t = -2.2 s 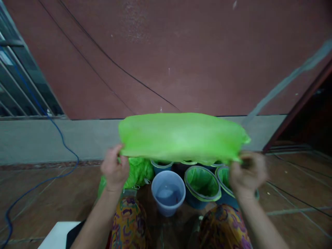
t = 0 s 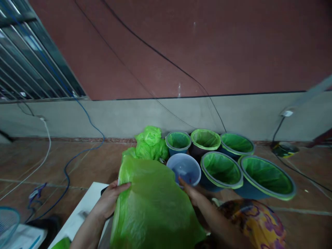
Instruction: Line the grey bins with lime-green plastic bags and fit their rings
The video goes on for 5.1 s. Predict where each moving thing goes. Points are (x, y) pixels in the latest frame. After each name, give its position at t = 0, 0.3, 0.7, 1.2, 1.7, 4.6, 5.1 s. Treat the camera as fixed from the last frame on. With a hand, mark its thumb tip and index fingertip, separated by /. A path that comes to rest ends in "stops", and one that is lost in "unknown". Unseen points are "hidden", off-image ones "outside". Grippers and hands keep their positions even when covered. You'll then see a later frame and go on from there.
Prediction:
lime-green plastic bag: (153, 206) (139, 212) (147, 207) (153, 178) (155, 162) (181, 165) (187, 168)
left hand: (133, 187)/(133, 183) (115, 201)/(115, 196) (111, 206)/(113, 196) (112, 183)/(112, 167) (110, 171)/(113, 167) (170, 163)/(173, 163) (185, 161)/(186, 165)

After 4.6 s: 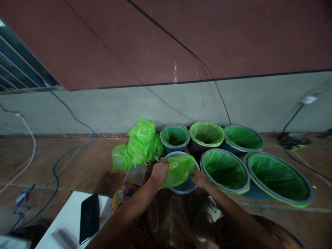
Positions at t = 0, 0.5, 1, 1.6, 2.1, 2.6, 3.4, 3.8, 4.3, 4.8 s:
lime-green plastic bag: (177, 170) (184, 173) (185, 172) (186, 170) (186, 171) (182, 173) (182, 180) (182, 180) (183, 176) (183, 176)
left hand: (164, 168)/(167, 167) (182, 164)/(183, 167) unknown

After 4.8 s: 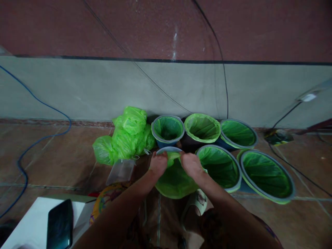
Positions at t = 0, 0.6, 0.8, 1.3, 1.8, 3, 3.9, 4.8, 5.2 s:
left hand: (163, 158)/(165, 154) (153, 157)/(154, 157) (161, 158)/(160, 158) (164, 155)/(165, 154) (168, 156)/(170, 154) (157, 150)/(159, 151) (167, 155)/(167, 154) (161, 154)/(164, 153) (165, 155)/(166, 155)
right hand: (184, 157)/(182, 157) (197, 170)/(197, 159) (178, 167)/(178, 154) (182, 156)/(179, 155) (177, 154)/(175, 156) (197, 155)/(196, 154) (185, 151)/(182, 152) (191, 153)/(189, 153) (180, 153)/(179, 156)

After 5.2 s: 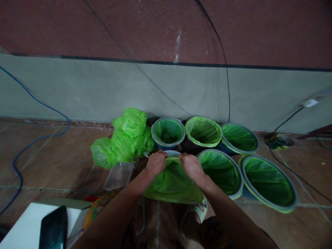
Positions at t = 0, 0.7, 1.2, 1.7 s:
lime-green plastic bag: (174, 181) (177, 184) (182, 184) (177, 188)
left hand: (166, 160)/(166, 160) (162, 157)/(164, 157) (154, 155)/(157, 154) (159, 158)/(162, 157)
right hand: (181, 159)/(180, 162) (187, 166)/(186, 154) (199, 164)/(197, 165) (176, 168)/(175, 159)

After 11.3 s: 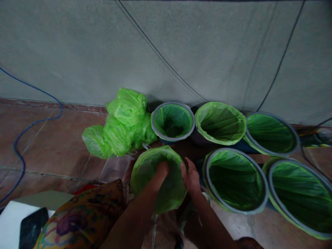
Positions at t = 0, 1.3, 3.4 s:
left hand: (172, 169)/(170, 171) (155, 148)/(153, 142) (138, 158)/(139, 147)
right hand: (182, 163)/(184, 157) (182, 175)/(192, 169) unknown

